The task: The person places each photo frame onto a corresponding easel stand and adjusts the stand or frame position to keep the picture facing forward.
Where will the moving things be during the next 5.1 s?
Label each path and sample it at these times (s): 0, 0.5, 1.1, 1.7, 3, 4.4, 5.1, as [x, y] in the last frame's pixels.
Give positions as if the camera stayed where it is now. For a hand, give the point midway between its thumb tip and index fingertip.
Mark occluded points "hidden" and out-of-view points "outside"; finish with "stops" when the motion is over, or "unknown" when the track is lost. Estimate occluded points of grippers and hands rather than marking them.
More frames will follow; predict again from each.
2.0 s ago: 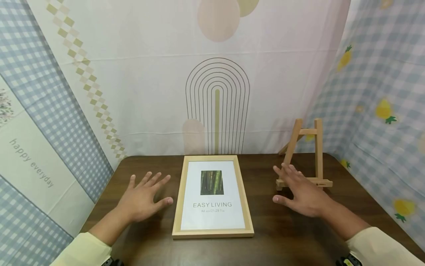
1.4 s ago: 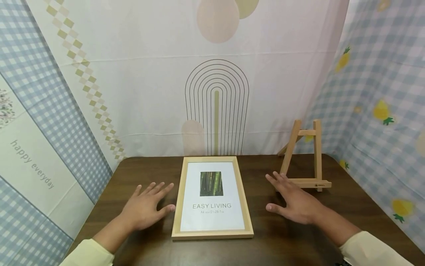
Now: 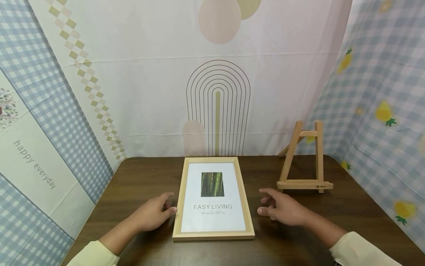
left hand: [177, 200] [181, 206] [182, 212] [182, 214] [181, 208] [181, 206] [182, 204]
right hand: [259, 199] [254, 205] [250, 210] [247, 215] [251, 209] [251, 205] [251, 202]

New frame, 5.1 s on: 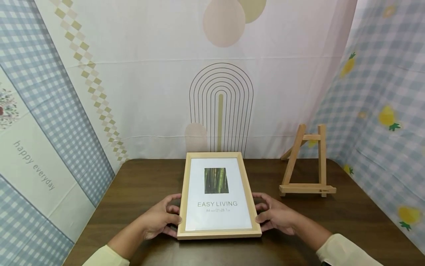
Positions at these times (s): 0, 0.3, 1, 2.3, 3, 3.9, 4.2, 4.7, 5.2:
light wooden photo frame: [216, 191] [217, 189] [217, 184] [221, 175] [222, 172] [222, 167] [222, 166] [223, 164] [225, 162]
left hand: [184, 206] [185, 205] [184, 202] [187, 195] [188, 193] [188, 190] [189, 189] [189, 187] [190, 185]
right hand: [254, 205] [254, 204] [255, 200] [258, 193] [259, 191] [260, 189] [261, 188] [262, 186] [263, 184]

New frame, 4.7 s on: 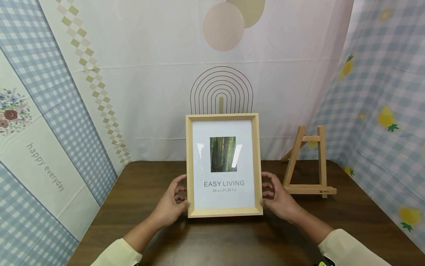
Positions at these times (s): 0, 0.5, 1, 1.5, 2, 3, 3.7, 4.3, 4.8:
light wooden photo frame: [224, 165] [225, 163] [227, 161] [229, 159] [232, 158] [237, 154] [240, 152] [242, 150] [245, 149]
left hand: [190, 188] [191, 186] [193, 184] [195, 182] [198, 180] [202, 177] [205, 175] [207, 173] [210, 172]
right hand: [262, 186] [263, 185] [265, 183] [267, 182] [270, 180] [274, 176] [277, 175] [280, 173] [282, 171]

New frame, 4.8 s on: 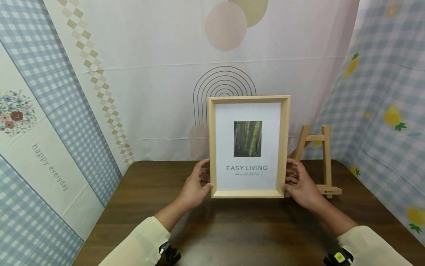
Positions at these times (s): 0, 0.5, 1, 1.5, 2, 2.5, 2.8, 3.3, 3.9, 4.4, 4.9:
light wooden photo frame: [248, 149] [250, 148] [253, 146] [256, 145] [259, 145] [263, 144] [263, 144] [263, 144] [266, 143] [269, 143] [272, 143]
left hand: [212, 172] [215, 170] [217, 169] [220, 168] [223, 167] [226, 167] [227, 166] [227, 166] [229, 165] [232, 165] [235, 164]
right hand: [286, 171] [289, 171] [291, 170] [294, 168] [298, 168] [301, 168] [301, 168] [302, 168] [303, 167] [307, 167] [310, 167]

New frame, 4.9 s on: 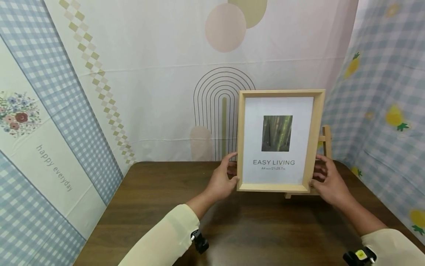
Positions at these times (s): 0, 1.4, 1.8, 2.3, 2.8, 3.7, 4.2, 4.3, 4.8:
light wooden photo frame: [276, 143] [281, 141] [283, 142] [285, 141] [287, 141] [292, 141] stops
left hand: [239, 165] [244, 163] [246, 164] [249, 164] [250, 163] [254, 163] stops
right hand: [314, 167] [320, 165] [321, 165] [323, 165] [325, 164] [330, 164] stops

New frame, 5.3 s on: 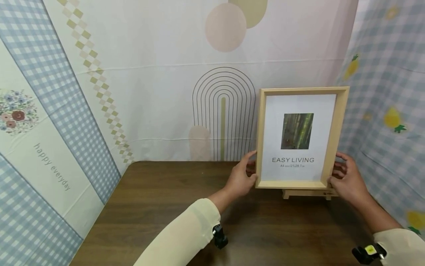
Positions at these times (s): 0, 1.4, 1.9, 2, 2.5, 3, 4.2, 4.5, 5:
light wooden photo frame: [296, 140] [303, 142] [307, 142] stops
left hand: [258, 163] [265, 164] [268, 164] [268, 165] [270, 164] [271, 164] stops
right hand: [334, 164] [341, 166] [345, 166] [346, 166] [348, 166] stops

